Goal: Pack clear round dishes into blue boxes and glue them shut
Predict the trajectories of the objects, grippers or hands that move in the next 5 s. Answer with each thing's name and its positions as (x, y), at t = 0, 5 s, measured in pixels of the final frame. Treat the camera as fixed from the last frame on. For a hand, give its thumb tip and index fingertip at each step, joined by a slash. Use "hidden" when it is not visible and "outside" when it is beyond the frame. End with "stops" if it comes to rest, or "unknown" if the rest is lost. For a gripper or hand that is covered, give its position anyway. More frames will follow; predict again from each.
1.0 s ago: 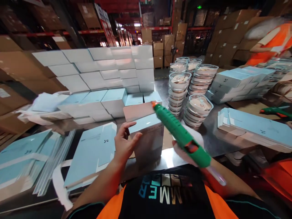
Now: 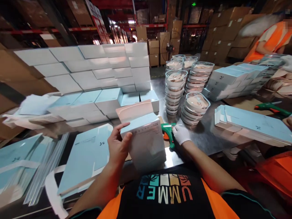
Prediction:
green hot glue gun: (168, 131) (156, 139)
left hand: (132, 130)/(129, 124) (142, 140)/(137, 135)
right hand: (169, 125)/(169, 129) (158, 148)/(159, 149)

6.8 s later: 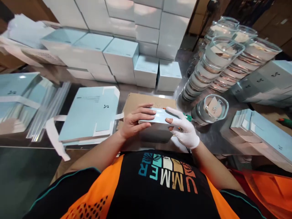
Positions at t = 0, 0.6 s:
light blue box: (154, 123) (175, 108)
left hand: (150, 125)/(155, 118) (152, 119)/(149, 111)
right hand: (169, 127)/(164, 121) (179, 114)/(183, 107)

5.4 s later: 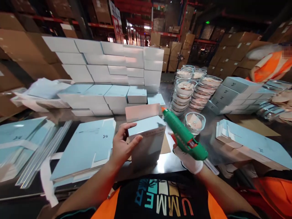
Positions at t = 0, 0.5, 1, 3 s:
green hot glue gun: hidden hidden (172, 136) (174, 142)
light blue box: (147, 139) (152, 137) hidden (159, 104)
left hand: (141, 133)/(135, 125) (149, 139)/(142, 130) unknown

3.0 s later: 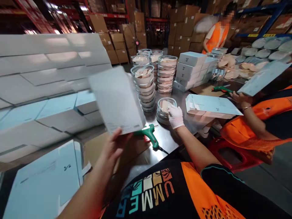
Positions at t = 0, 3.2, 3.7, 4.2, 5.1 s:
green hot glue gun: (148, 133) (136, 145) (149, 119) (150, 133) (147, 128)
light blue box: (117, 101) (111, 148) (108, 151) (104, 153) (94, 160)
left hand: (123, 128)/(122, 120) (111, 157)/(104, 151) (106, 153)/(99, 147) unknown
right hand: (168, 114)/(165, 111) (129, 155)/(135, 152) (137, 130)/(140, 132) (136, 124)/(138, 122) (130, 150)/(120, 151)

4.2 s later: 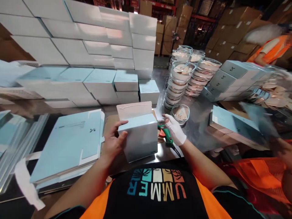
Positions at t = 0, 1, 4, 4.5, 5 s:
green hot glue gun: (165, 132) (162, 126) (162, 126) (162, 126) hidden
light blue box: (135, 136) (130, 138) (153, 80) stops
light blue box: (71, 142) (71, 142) hidden (124, 127) (143, 124)
right hand: (163, 119)/(162, 118) (153, 142)/(146, 139) (156, 109)/(157, 106) unknown

